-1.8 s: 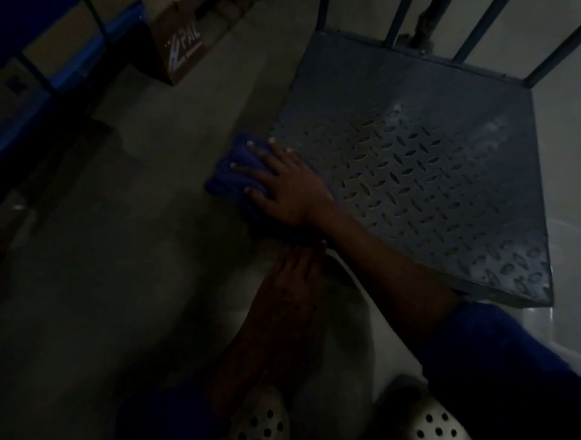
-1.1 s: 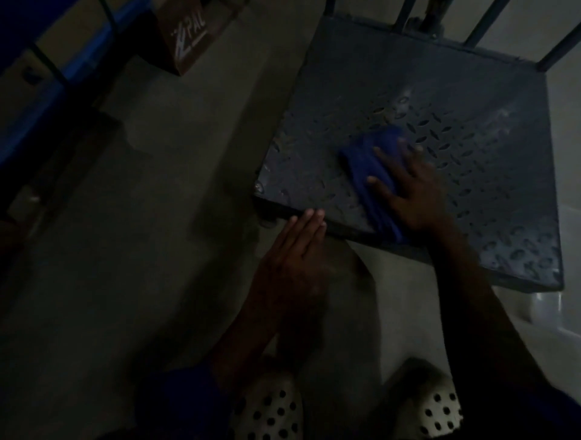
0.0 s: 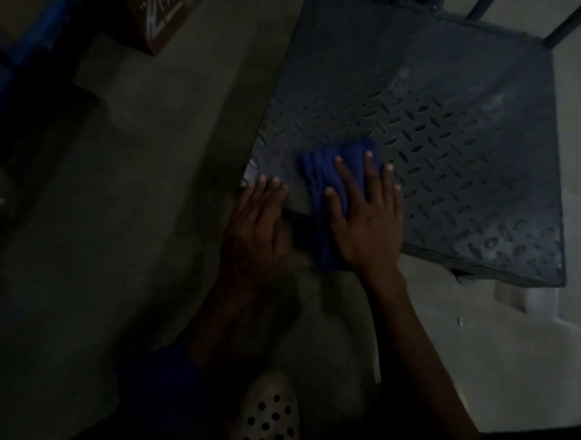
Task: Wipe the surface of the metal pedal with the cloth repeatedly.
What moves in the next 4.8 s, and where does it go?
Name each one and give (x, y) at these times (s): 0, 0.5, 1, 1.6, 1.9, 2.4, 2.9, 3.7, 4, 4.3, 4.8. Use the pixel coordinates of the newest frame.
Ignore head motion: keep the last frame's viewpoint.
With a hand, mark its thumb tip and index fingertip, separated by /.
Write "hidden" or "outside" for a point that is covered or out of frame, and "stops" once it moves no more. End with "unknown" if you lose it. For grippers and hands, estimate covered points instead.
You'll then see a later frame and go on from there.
blue cloth: (340, 192) (361, 174) (276, 129) (330, 156) (339, 146) (330, 147) (381, 164) (489, 245) (524, 236) (503, 182) (538, 216)
left hand: (272, 205)/(274, 182) (300, 169)/(276, 133) (273, 194)/(255, 162) (303, 184)/(290, 141) (312, 179)/(292, 137) (314, 187)/(298, 144) (350, 165)/(329, 124) (394, 177)/(376, 133) (411, 171)/(388, 124) (410, 168)/(390, 122) (420, 158)/(400, 114)
right hand: (334, 188)/(347, 156) (351, 164)/(367, 134) (264, 132)/(272, 99) (315, 150)/(333, 118) (326, 141)/(343, 111) (317, 147)/(335, 115) (372, 161)/(394, 135) (482, 234)/(511, 215) (519, 219)/(558, 213) (529, 198)/(542, 167) (526, 199)/(547, 186)

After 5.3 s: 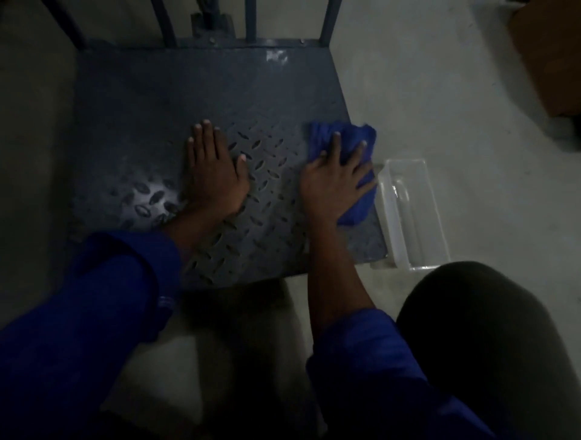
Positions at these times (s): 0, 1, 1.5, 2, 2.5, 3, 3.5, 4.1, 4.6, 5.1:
blue cloth: (343, 165) (275, 77) (267, 77) (276, 167) (275, 270) (253, 250) (256, 83) (228, 171) (245, 243) (228, 285)
left hand: (239, 153)/(211, 124) (240, 154)/(214, 120) (239, 155)/(215, 123) (228, 177)/(211, 150) (229, 252)/(212, 219) (219, 231)/(197, 198) (185, 146)/(161, 120) (170, 157)/(153, 133) (188, 224)/(167, 196) (172, 248)/(154, 216)
right hand: (326, 154)/(341, 135) (271, 91)/(254, 79) (264, 90)/(256, 75) (285, 172)/(270, 164) (289, 273)/(278, 266) (271, 245)/(254, 236) (254, 91)/(259, 68) (233, 168)/(218, 157) (247, 241)/(230, 233) (242, 282)/(217, 279)

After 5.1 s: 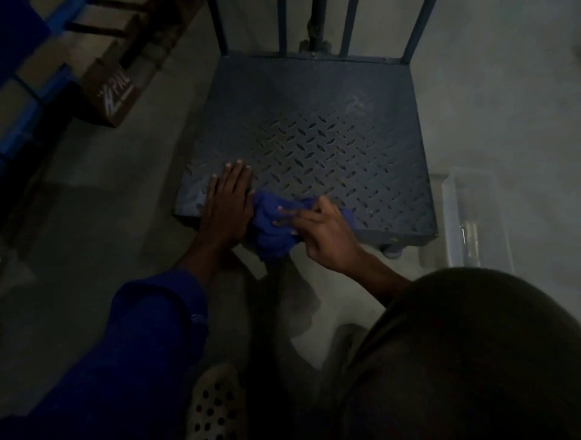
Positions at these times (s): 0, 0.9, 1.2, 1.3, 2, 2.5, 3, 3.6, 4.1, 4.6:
blue cloth: (287, 223) (302, 106) (297, 72) (286, 67) (267, 144) (264, 173) (249, 227) (275, 102) (222, 81) (212, 111)
left hand: (251, 188)/(245, 164) (251, 122)/(237, 104) (246, 107)/(235, 89) (245, 107)/(235, 90) (238, 159)/(233, 136) (226, 187)/(220, 170) (216, 204)/(209, 183) (229, 161)/(210, 141) (230, 162)/(213, 138) (232, 162)/(216, 145)
right hand: (299, 224)/(280, 216) (317, 106)/(309, 97) (300, 81)/(301, 64) (288, 73)/(289, 61) (277, 151)/(261, 143) (276, 185)/(263, 169) (268, 231)/(247, 221) (274, 109)/(279, 97) (232, 85)/(233, 80) (228, 126)/(222, 119)

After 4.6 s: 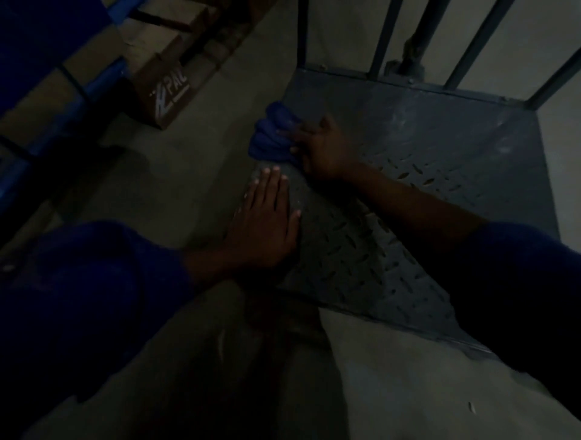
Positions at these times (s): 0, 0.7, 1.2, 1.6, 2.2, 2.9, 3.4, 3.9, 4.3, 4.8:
blue cloth: (280, 136) (252, 209) (245, 232) (250, 260) (263, 211) (292, 211) (302, 218) (317, 182) (312, 148) (285, 133)
left hand: (295, 207)/(278, 178) (342, 303)/(308, 263) (361, 341)/(335, 295) (356, 336)/(336, 294) (346, 339)/(334, 298) (321, 319)/(313, 285) (267, 225)/(259, 198) (277, 215)/(268, 193) (282, 211)/(269, 180) (299, 182)/(277, 153)
right hand: (296, 157)/(288, 145) (275, 209)/(259, 194) (277, 228)/(256, 209) (288, 248)/(261, 240) (278, 232)/(267, 202) (294, 222)/(295, 187) (287, 227)/(293, 176) (304, 185)/(297, 155) (298, 146)/(295, 125) (281, 127)/(268, 115)

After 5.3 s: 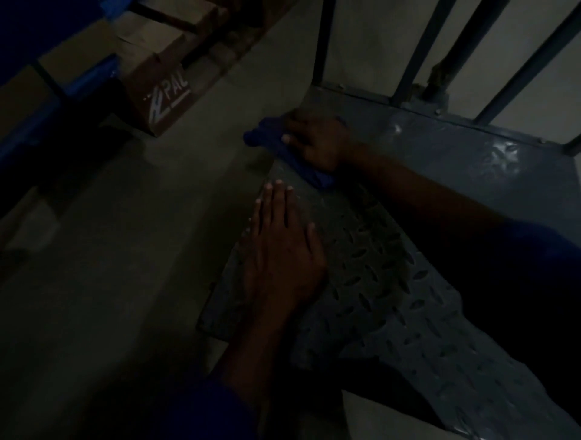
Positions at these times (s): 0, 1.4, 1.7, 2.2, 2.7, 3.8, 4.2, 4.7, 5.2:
blue cloth: (290, 148) (556, 267) (538, 180) (547, 205) (554, 227) (562, 297) (577, 376) outside (575, 396)
left hand: (306, 220)/(283, 185) (498, 251)/(469, 204) (515, 235)/(491, 190) (534, 194)/(513, 161) (527, 193)/(511, 162) (527, 244)/(508, 206) (525, 321)/(498, 269) (523, 360)/(495, 300) (524, 372)/(497, 308)
right hand: (285, 135)/(282, 122) (561, 254)/(577, 230) (538, 169)/(564, 153) (556, 191)/(580, 176) (573, 216)/outside outside outside outside outside

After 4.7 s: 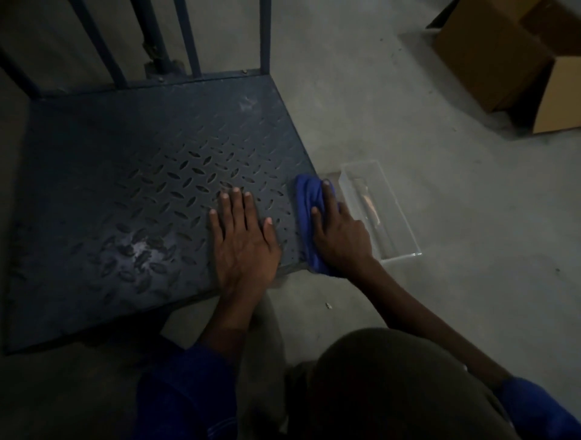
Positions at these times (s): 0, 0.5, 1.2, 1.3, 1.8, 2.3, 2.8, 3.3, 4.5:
blue cloth: (314, 220) (308, 216) (325, 219) (324, 219) (324, 232) (317, 235) (320, 237) (318, 235) (266, 261)
left hand: (265, 215)/(239, 190) (268, 221)/(242, 194) (278, 227)/(252, 200) (279, 227)/(251, 200) (279, 227)/(253, 200) (279, 229)/(254, 202) (279, 229)/(256, 202) (279, 229)/(254, 202) (167, 298)/(159, 253)
right hand: (316, 205)/(330, 179) (307, 202)/(318, 173) (340, 205)/(337, 199) (335, 206)/(332, 197) (314, 223)/(312, 202) (310, 226)/(305, 211) (321, 214)/(320, 206) (321, 219)/(314, 209) (251, 273)/(248, 243)

